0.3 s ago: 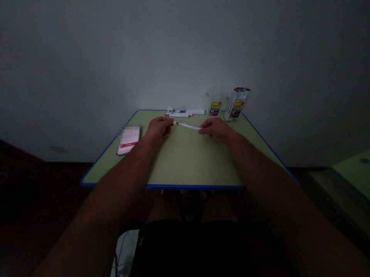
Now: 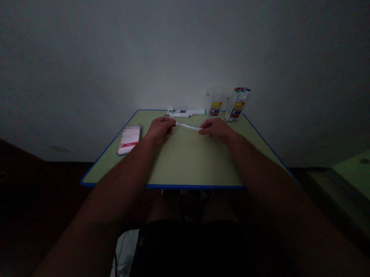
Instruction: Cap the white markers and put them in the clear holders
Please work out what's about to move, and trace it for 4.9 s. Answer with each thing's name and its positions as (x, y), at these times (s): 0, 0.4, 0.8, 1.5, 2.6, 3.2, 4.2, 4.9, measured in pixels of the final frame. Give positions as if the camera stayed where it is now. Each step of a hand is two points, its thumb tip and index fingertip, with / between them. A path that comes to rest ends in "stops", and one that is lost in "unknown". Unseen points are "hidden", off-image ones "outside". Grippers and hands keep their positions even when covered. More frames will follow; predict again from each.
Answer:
left hand: (176, 122)/(173, 122) (179, 124)/(176, 124) (180, 126)/(177, 125) (187, 127)/(183, 124) (175, 126)/(176, 124) (175, 124)/(175, 121) (179, 128)/(178, 126) (181, 127)/(179, 126)
right hand: (198, 133)/(200, 130) (198, 133)/(200, 131) (198, 133)/(200, 131) (199, 134)/(199, 130) (195, 122)/(195, 125) (198, 122)/(201, 121) (205, 122)/(207, 121) (206, 121)/(208, 121)

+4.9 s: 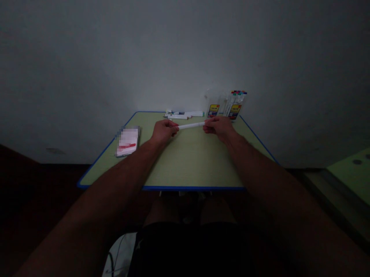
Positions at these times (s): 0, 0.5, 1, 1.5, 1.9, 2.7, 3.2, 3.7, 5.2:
white marker with purple ends: (191, 125) (188, 124) (182, 124) (180, 123) (187, 125) (191, 123) (194, 121) (214, 112) hidden
white and purple marker cap: (177, 128) (172, 124) (168, 121) (185, 119) (198, 122) (206, 118) (210, 114) (228, 102) hidden
left hand: (179, 129)/(177, 128) (182, 128)/(180, 123) (184, 128)/(182, 124) (179, 128)/(178, 125) (181, 131)/(181, 128) (181, 130)/(181, 127) (182, 130)/(183, 127) (187, 138)/(184, 127) (188, 139)/(185, 130)
right hand: (204, 123)/(206, 123) (204, 125)/(204, 125) (198, 131)/(195, 129) (199, 127)/(196, 127) (195, 129)/(195, 123) (202, 121)/(204, 118) (207, 114)/(209, 113) (228, 99)/(230, 98) unknown

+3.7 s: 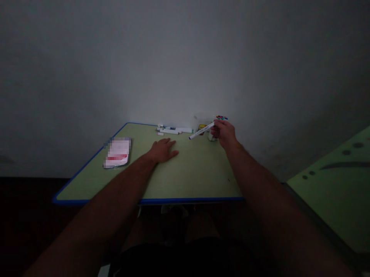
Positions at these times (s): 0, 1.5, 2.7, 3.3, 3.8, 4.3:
white marker with purple ends: (202, 131) hidden (220, 125) hidden hidden hidden

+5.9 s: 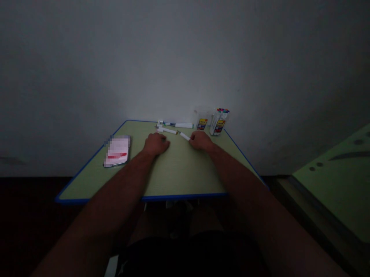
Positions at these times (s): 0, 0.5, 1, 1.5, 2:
white marker with pink end: (188, 138) (173, 130) (188, 137) stops
small white marker cap: (160, 130) (160, 130) (163, 134) (167, 138) (170, 142)
left hand: (169, 142)/(165, 139) (168, 142)/(165, 139) (165, 140)/(162, 136) (158, 136)/(158, 133) (169, 143)/(167, 142)
right hand: (190, 142)/(191, 141) (176, 134)/(175, 135) (188, 141)/(188, 143) stops

